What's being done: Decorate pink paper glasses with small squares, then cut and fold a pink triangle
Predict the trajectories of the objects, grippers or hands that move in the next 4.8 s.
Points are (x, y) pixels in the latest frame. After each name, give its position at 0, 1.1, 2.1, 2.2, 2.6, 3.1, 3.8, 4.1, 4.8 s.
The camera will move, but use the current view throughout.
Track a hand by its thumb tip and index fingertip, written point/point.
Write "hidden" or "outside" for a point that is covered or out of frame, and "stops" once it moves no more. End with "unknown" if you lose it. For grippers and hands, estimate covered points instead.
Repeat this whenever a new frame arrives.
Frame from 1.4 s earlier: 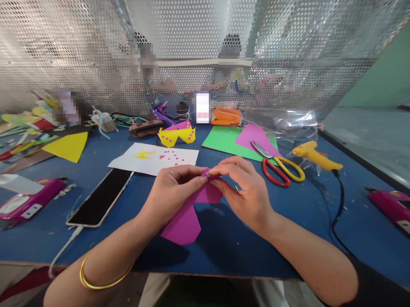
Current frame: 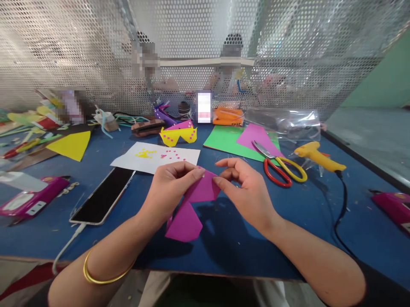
pink paper glasses cutout: (192, 203) (190, 202) (192, 200) (194, 198) (194, 186) (189, 179) (189, 179) (190, 186) (196, 191)
yellow hot glue gun: (318, 156) (318, 156) (318, 156) (318, 156) (318, 156) (318, 156) (316, 149) (379, 137) (217, 167)
left hand: (206, 169)/(203, 178) (193, 157)/(195, 166) (199, 160)/(196, 167) (207, 167)/(203, 185) (210, 175)/(208, 178) (203, 166)/(200, 169) (200, 168)/(198, 176) (201, 172)/(201, 180) (208, 176)/(212, 182)
right hand: (216, 178)/(218, 166) (216, 177)/(217, 167) (217, 175)/(219, 166) (220, 172)/(221, 164) (225, 162)/(232, 164) (278, 144)/(288, 138) (321, 158)/(332, 150) (319, 142)/(335, 143) (219, 175)/(227, 171)

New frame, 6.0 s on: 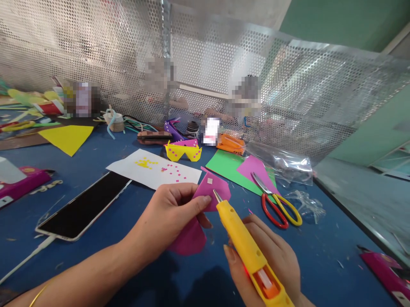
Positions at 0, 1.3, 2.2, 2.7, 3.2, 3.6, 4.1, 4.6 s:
right hand: (231, 244)/(231, 245) (231, 241)/(231, 246) (231, 242)/(234, 249) (230, 241)/(239, 254) stops

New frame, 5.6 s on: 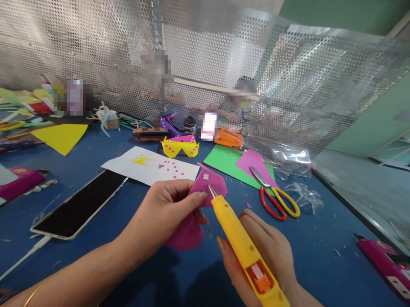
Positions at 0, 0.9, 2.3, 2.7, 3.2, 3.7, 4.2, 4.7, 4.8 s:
pink paper glasses cutout: (197, 207) (196, 207) (192, 205) (189, 204) (159, 177) (137, 167) (134, 166) (136, 166) (138, 167)
yellow hot glue gun: (243, 246) (252, 249) (268, 197) (307, 185) (309, 191) (315, 198) stops
left hand: (213, 193)/(212, 201) (212, 192)/(212, 199) (209, 190)/(205, 195) (207, 189)/(200, 190) (174, 161)/(172, 160) (148, 148)/(147, 148) (142, 148)/(146, 148) (144, 148)/(147, 147) (146, 148)/(149, 147)
right hand: (226, 237)/(236, 249) (231, 240)/(236, 248) (245, 206)/(249, 194) (302, 195)/(304, 191) (308, 194)/(313, 198) (267, 190)/(266, 186) (181, 184)/(181, 185) stops

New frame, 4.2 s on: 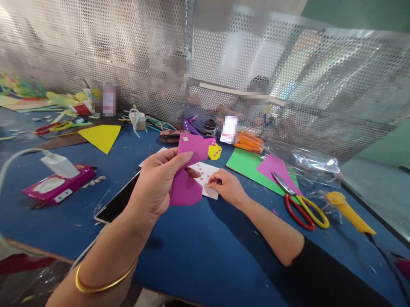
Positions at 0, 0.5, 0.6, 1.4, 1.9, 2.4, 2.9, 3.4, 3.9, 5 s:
pink paper glasses cutout: (188, 168) (189, 169) (191, 169) (196, 174) (213, 190) (247, 211) (240, 214) (243, 217) stops
small white square: hidden hidden hidden hidden (249, 188) (272, 201) (263, 201) (256, 205) (257, 200) (256, 204)
left hand: (197, 153)/(194, 152) (200, 153)/(196, 151) (201, 153)/(197, 151) (206, 159)/(204, 159) (228, 175)/(222, 174) (261, 193)/(243, 189) (252, 200)/(247, 200) (261, 203)/(252, 206) (256, 199)/(248, 203) (259, 202)/(251, 207)
right hand: (208, 184)/(209, 185) (208, 186)/(207, 187) (209, 186)/(208, 188) (218, 175)/(215, 174) (252, 186)/(249, 181) (277, 200)/(275, 193) (268, 201)/(264, 196) (261, 205)/(258, 200) (264, 203)/(264, 193) (260, 205)/(261, 212)

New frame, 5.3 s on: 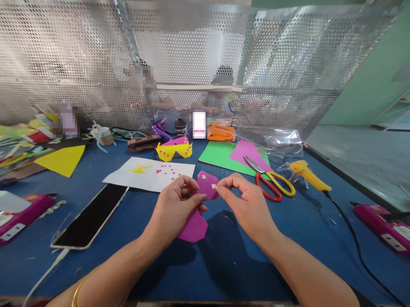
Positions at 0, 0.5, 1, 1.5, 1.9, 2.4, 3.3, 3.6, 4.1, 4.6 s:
left hand: (209, 194)/(197, 192) (210, 194)/(208, 190) (212, 194)/(208, 190) (209, 195)/(209, 198) (210, 197)/(209, 198) (211, 196)/(211, 199) (213, 198)/(214, 200) stops
right hand: (219, 186)/(219, 193) (216, 187)/(216, 194) (215, 188)/(215, 195) (213, 190)/(214, 196) (214, 190)/(215, 197) (214, 192)/(216, 198) (214, 187)/(218, 178) stops

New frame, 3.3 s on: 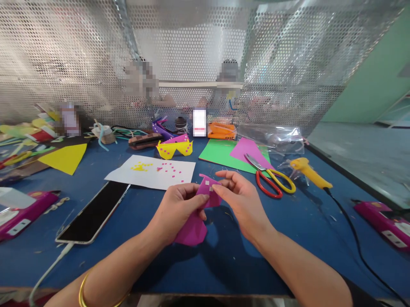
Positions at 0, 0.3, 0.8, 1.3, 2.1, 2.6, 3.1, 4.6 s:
small white square: (211, 188) (211, 189) (211, 189) (210, 188) (209, 187) (204, 189) stops
left hand: (213, 195)/(213, 196) (212, 195)/(213, 196) (212, 195)/(212, 198) (213, 195)/(213, 197) (210, 193)/(211, 194) (209, 192)/(207, 193) (210, 192)/(208, 194) (207, 182)/(203, 193)
right hand: (214, 184)/(218, 175) (213, 185)/(216, 175) (214, 185)/(217, 176) (212, 188)/(216, 176) (214, 185)/(217, 176) (212, 191)/(214, 179) stops

